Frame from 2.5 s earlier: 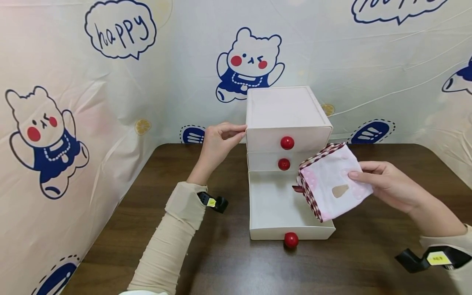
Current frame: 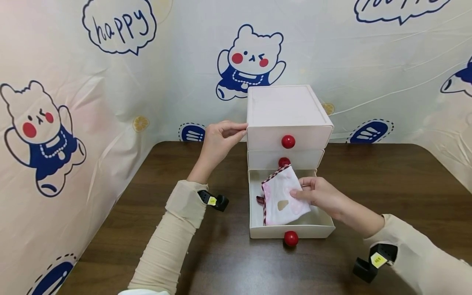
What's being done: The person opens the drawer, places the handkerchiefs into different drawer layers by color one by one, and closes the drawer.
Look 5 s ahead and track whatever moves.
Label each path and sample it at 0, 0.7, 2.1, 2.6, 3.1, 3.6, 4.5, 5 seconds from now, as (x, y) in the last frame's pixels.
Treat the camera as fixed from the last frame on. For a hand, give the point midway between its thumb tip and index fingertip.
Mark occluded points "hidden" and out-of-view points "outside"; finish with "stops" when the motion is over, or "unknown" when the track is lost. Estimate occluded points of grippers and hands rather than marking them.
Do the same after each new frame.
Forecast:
folded pink and red-checked handkerchiefs: (283, 197) (284, 202) (288, 208) stops
right hand: (284, 192) (288, 197) (306, 197) (317, 199) (329, 207) (334, 222) (325, 246) (314, 252)

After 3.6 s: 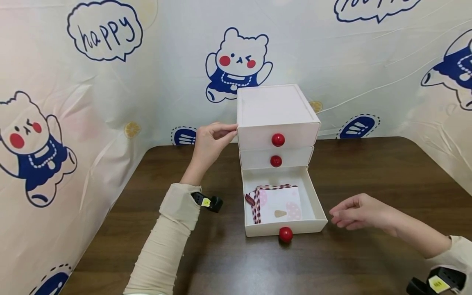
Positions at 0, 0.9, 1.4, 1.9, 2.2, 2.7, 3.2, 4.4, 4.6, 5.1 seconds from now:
white drawer with red knob: (283, 208) (283, 208) (283, 208) (283, 208) (283, 208) (282, 208) (281, 205) (280, 200) (280, 198) (279, 194)
right hand: (327, 215) (319, 239) (308, 246) (295, 251) (288, 251) (281, 248) (277, 239) (276, 228) (275, 225) (274, 219)

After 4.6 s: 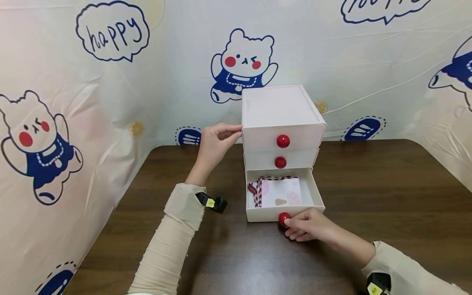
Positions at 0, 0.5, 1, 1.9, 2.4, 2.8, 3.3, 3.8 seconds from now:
white drawer with red knob: (284, 199) (283, 196) (282, 192) (280, 185) (279, 181) (279, 178) stops
right hand: (279, 227) (278, 221) (276, 215) (276, 199) (274, 191) (273, 188) stops

